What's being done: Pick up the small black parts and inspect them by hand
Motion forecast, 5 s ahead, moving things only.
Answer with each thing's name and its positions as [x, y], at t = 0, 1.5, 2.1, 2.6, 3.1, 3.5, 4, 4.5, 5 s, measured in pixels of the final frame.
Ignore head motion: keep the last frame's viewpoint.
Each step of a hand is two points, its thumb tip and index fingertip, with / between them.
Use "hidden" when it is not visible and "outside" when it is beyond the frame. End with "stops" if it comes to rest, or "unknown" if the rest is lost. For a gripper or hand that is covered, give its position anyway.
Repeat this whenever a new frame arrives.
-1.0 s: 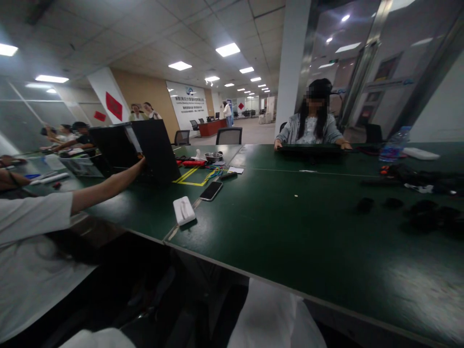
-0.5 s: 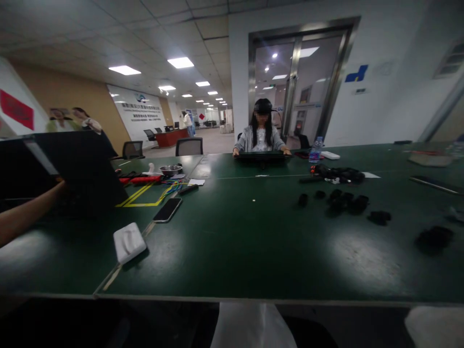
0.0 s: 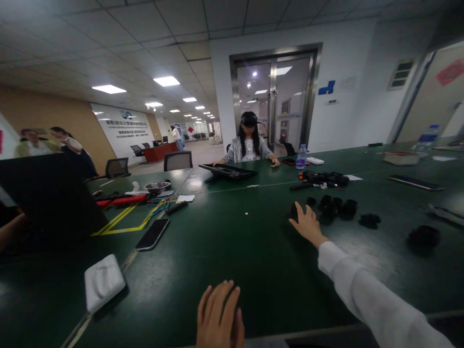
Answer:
small black plastic part: [296, 210] [238, 216] [242, 219] [243, 218] [242, 217] [244, 219] [244, 217] [241, 220] [245, 217]
left hand: [231, 312]/[238, 292] [235, 218]/[232, 212] [237, 215]/[238, 215] [241, 224]/[240, 210] [241, 218]/[239, 211] [238, 215]/[240, 224] [243, 221]/[239, 211] [235, 213]/[238, 226] [242, 218]/[241, 216]
right hand: [291, 217]/[296, 203] [241, 212]/[240, 212] [244, 213]/[242, 213] [247, 211]/[247, 212] [246, 212]/[245, 212] [247, 213]/[245, 213] [248, 210]/[246, 214] [244, 216]/[243, 214] [248, 211]/[245, 212]

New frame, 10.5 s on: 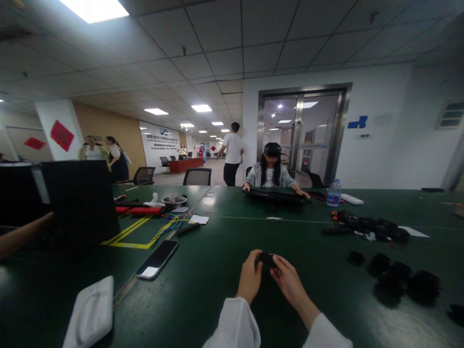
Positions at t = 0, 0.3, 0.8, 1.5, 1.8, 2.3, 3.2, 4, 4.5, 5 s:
left hand: [260, 263]/[263, 253] [259, 258]/[259, 254] [265, 269]/[265, 251] [258, 255]/[261, 270] [261, 265]/[262, 248] [261, 266]/[264, 250] [262, 257]/[263, 273] [263, 262]/[266, 261] [260, 256]/[261, 256] [263, 266]/[266, 253]

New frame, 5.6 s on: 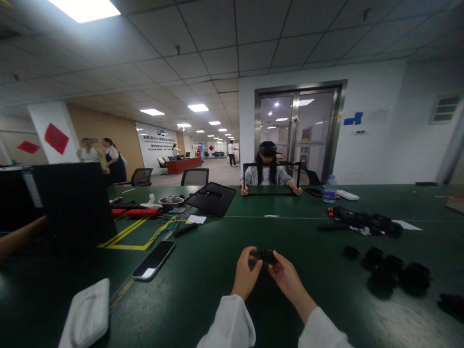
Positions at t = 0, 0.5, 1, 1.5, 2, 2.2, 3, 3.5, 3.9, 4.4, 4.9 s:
small black plastic part: [267, 256] [264, 259] [267, 258] [264, 261] [264, 258] [264, 258] [265, 257] [262, 256] [259, 261] [263, 258] [262, 261]
left hand: [259, 262]/[259, 251] [257, 256]/[258, 251] [260, 267]/[262, 249] [257, 256]/[257, 250] [259, 267]/[263, 254] [262, 263]/[262, 255] [259, 264]/[261, 253] [258, 260]/[260, 260] [253, 253]/[254, 253] [258, 265]/[262, 250] [256, 254]/[258, 267]
right hand: [273, 253]/[271, 253] [268, 256]/[265, 253] [273, 252]/[272, 254] [268, 255]/[265, 254] [270, 252]/[268, 254] [269, 252]/[266, 253] [271, 252]/[268, 254] [268, 253]/[266, 255] [263, 258]/[261, 253] [269, 253]/[267, 255] [266, 256]/[263, 254]

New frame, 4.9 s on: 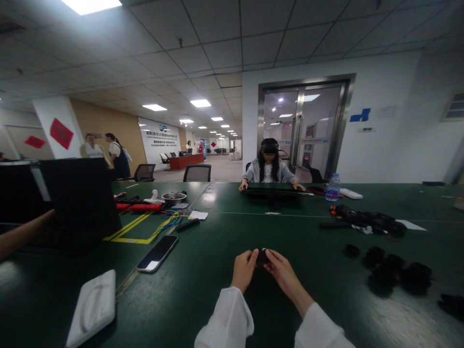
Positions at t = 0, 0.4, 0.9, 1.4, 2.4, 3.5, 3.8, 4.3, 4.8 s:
small black plastic part: [262, 257] [265, 253] [263, 256] [265, 254] [263, 254] [262, 255] [264, 253] [278, 248] [344, 253]
small black plastic cap: hidden hidden hidden hidden hidden hidden hidden [251, 251] [237, 244]
left hand: [257, 250]/[259, 262] [260, 263]/[264, 245] [258, 251]/[259, 251] [260, 264]/[264, 247] [262, 258]/[260, 250] [259, 254]/[260, 247] [263, 261]/[262, 248] [247, 244]/[253, 255] [231, 240]/[243, 251]
right hand: [267, 252]/[264, 251] [272, 249]/[271, 250] [268, 252]/[264, 249] [271, 249]/[269, 250] [268, 252]/[266, 250] [268, 253]/[265, 247] [269, 252]/[268, 247] [283, 248]/[283, 242] [338, 251]/[349, 246]

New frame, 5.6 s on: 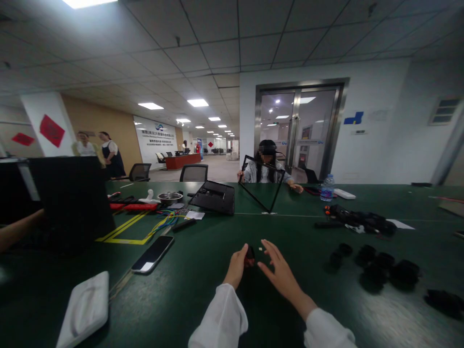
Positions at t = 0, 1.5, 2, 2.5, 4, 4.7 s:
small black plastic part: [336, 259] hidden hidden hidden [321, 261] [261, 255]
small black plastic cap: [250, 253] [344, 255] [347, 264] hidden hidden hidden
chunky black plastic part: [373, 276] hidden hidden [382, 272] [427, 310] [427, 310]
left hand: [246, 244]/[253, 258] [219, 243]/[224, 243] [219, 243]/[224, 243] [219, 244]/[225, 243] [250, 254]/[246, 250] [255, 259]/[254, 247]
right hand: [263, 262]/[264, 241] [344, 257]/[344, 246] [344, 263]/[347, 253] [376, 269]/[384, 257] [312, 256]/[316, 252] [268, 254]/[266, 247]

